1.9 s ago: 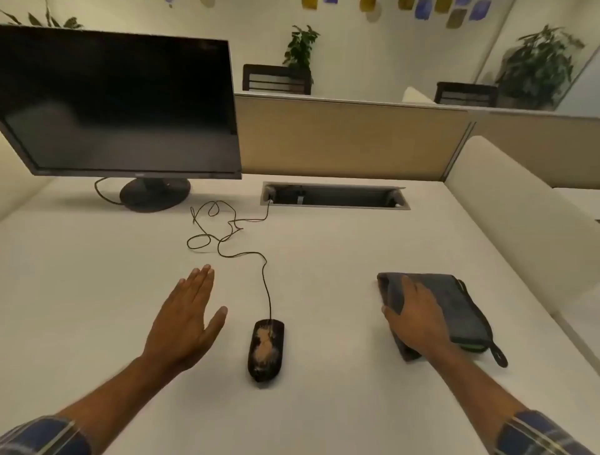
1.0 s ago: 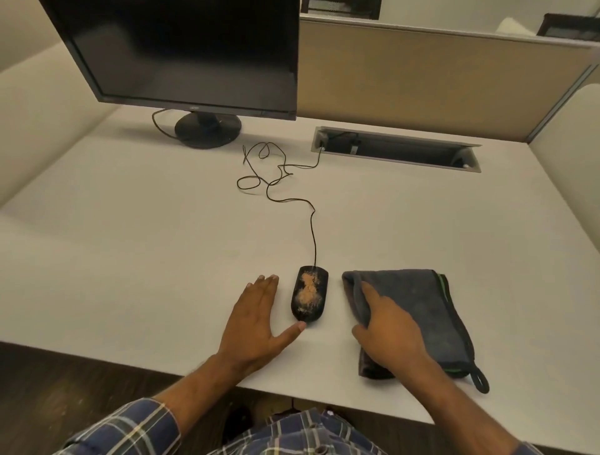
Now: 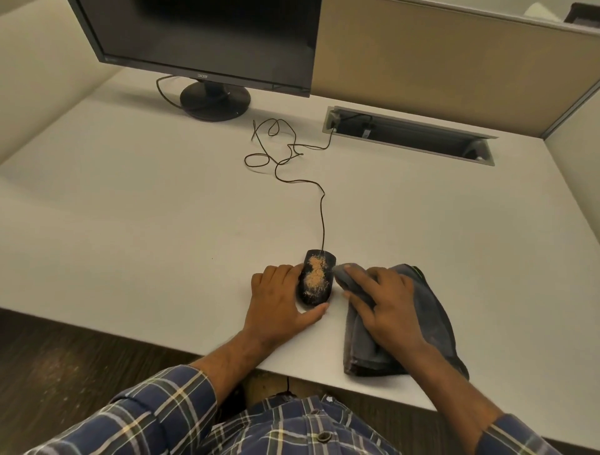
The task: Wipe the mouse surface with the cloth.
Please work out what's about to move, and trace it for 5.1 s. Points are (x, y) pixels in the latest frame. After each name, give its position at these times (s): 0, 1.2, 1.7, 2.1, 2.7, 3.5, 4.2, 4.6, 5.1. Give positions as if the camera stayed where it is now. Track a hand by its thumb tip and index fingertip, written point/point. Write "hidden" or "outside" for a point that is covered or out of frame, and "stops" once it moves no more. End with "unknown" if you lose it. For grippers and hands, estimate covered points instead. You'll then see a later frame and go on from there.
grey cloth with green trim: (398, 324) (369, 326) (367, 330) (365, 328) (377, 321) (384, 318) (386, 326) (384, 327) (392, 327)
left hand: (327, 302)/(301, 268) (322, 297)/(303, 280) (321, 298)/(303, 281) (322, 298)/(302, 279) (320, 302)/(302, 278) (324, 300)/(303, 276) (323, 298)/(304, 278) (323, 298)/(305, 276) (325, 302)/(316, 265)
right hand: (350, 291)/(348, 264) (320, 295)/(307, 279) (318, 301)/(304, 285) (315, 296)/(301, 283) (333, 283)/(320, 268) (329, 282)/(325, 258) (331, 296)/(320, 284) (325, 293)/(319, 278) (329, 290)/(322, 273)

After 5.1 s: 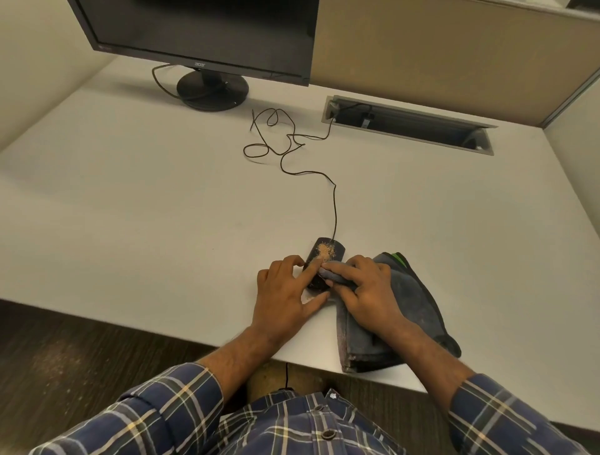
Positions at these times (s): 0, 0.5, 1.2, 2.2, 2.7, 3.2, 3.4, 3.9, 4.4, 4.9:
black wired mouse: (323, 261) (326, 258) (324, 262) (320, 268) (314, 274) (322, 260) stops
grey cloth with green trim: (394, 312) (393, 313) (410, 319) (369, 279) (368, 277) (375, 289) (379, 291) (386, 299) (389, 289) (387, 297)
left hand: (327, 290)/(317, 254) (338, 285)/(331, 252) (334, 279)/(317, 259) (336, 280)/(311, 265) (332, 279)/(309, 269) (317, 276)/(309, 268) (330, 279)/(311, 269) stops
right hand: (331, 277)/(324, 261) (340, 281)/(333, 254) (354, 287)/(355, 259) (314, 244)/(307, 246) (306, 258)/(304, 264) (311, 281)/(304, 283) (318, 271)/(312, 266) (333, 268)/(320, 256) (338, 258)/(329, 253) (333, 264)/(323, 253)

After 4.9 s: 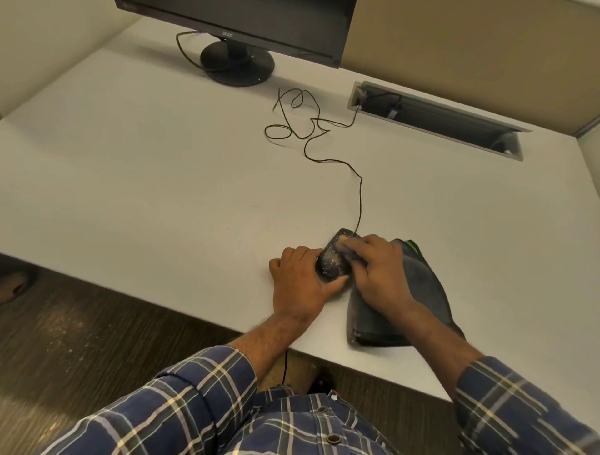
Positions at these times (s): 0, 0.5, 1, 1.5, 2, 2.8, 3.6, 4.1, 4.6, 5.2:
black wired mouse: (337, 254) (337, 255) (335, 254) (333, 257) (337, 253) (335, 249) (336, 249) (328, 246) (339, 250) (338, 249)
grey cloth with green trim: (401, 296) (406, 299) (391, 291) (383, 270) (397, 275) (433, 312) (405, 298) (391, 290) (396, 285) (402, 297)
left hand: (349, 274)/(325, 258) (352, 275)/(325, 257) (352, 273)/(326, 255) (350, 274)/(324, 257) (352, 274)/(323, 255) (350, 270)/(318, 252) (326, 221)/(327, 213) (309, 255)/(341, 227) (325, 263)/(352, 224) (324, 262)/(351, 225)
right hand: (349, 256)/(339, 244) (361, 243)/(357, 233) (340, 245)/(335, 235) (336, 224)/(332, 224) (357, 225)/(356, 213) (366, 295)/(354, 271) (386, 265)/(374, 242) (347, 256)/(345, 235) (360, 247)/(356, 231) (354, 260)/(352, 251)

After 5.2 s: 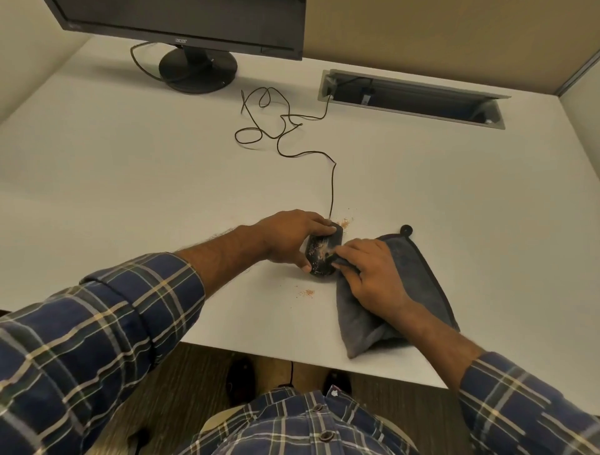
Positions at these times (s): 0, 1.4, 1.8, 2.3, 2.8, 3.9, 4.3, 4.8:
grey cloth with green trim: (392, 293) (380, 298) (381, 294) (377, 289) (386, 292) (389, 308) (387, 301) (374, 292)
right hand: (339, 260)/(336, 251) (325, 261)/(322, 253) (332, 250)/(327, 243) (336, 242)/(330, 234) (347, 245)/(341, 237) (331, 277)/(323, 269) (334, 261)/(328, 251) (327, 245)/(321, 237)

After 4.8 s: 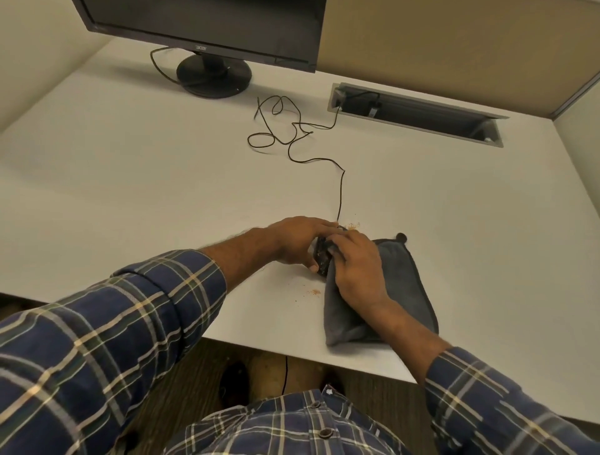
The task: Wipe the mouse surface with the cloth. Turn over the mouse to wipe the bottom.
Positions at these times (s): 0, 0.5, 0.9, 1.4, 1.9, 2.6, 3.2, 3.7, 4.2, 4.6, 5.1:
black wired mouse: (325, 252) (330, 249) (329, 251) (331, 251) (336, 255) (340, 246) (340, 246) (340, 246) (343, 246) stops
grey cloth with green trim: (380, 294) (383, 307) (381, 307) (390, 316) (381, 310) (361, 314) (300, 283) (278, 278) (281, 273) (263, 266) (261, 249)
left hand: (315, 269)/(344, 229) (316, 267)/(340, 225) (316, 269)/(341, 227) (316, 269)/(340, 226) (334, 247)/(333, 226) (339, 271)/(339, 268) (276, 224)/(263, 214) (315, 281)/(303, 242) (321, 272)/(313, 240) (287, 237)/(287, 235) (312, 295)/(311, 251)
right hand: (336, 246)/(330, 238) (335, 267)/(328, 259) (333, 266)/(328, 256) (339, 273)/(331, 265) (390, 234)/(391, 232) (370, 278)/(384, 255) (309, 257)/(319, 262) (340, 261)/(352, 233) (327, 247)/(334, 230) (327, 244)/(341, 225) (329, 247)/(338, 230)

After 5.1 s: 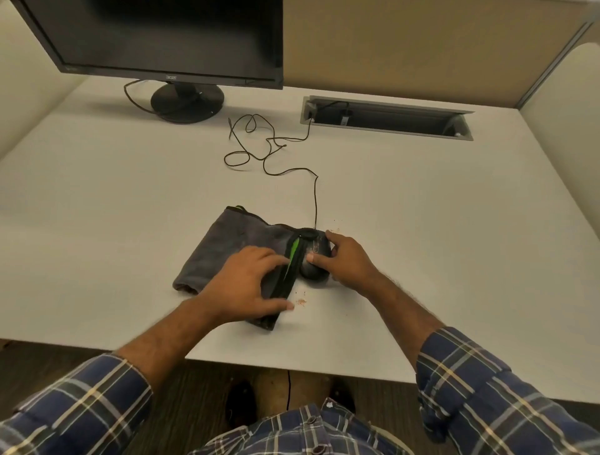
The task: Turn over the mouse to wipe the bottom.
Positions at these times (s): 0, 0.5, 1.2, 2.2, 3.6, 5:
grey cloth with green trim: (239, 265) (247, 252) (259, 259) (251, 258) (260, 272) (260, 250)
left hand: (294, 305)/(291, 262) (231, 273)/(257, 251) (283, 260)/(303, 234) (297, 239)/(296, 230) (307, 246)/(303, 249) (310, 232)/(307, 231)
right hand: (309, 255)/(317, 237) (309, 254)/(317, 237) (308, 260)/(315, 242) (307, 284)/(322, 234) stops

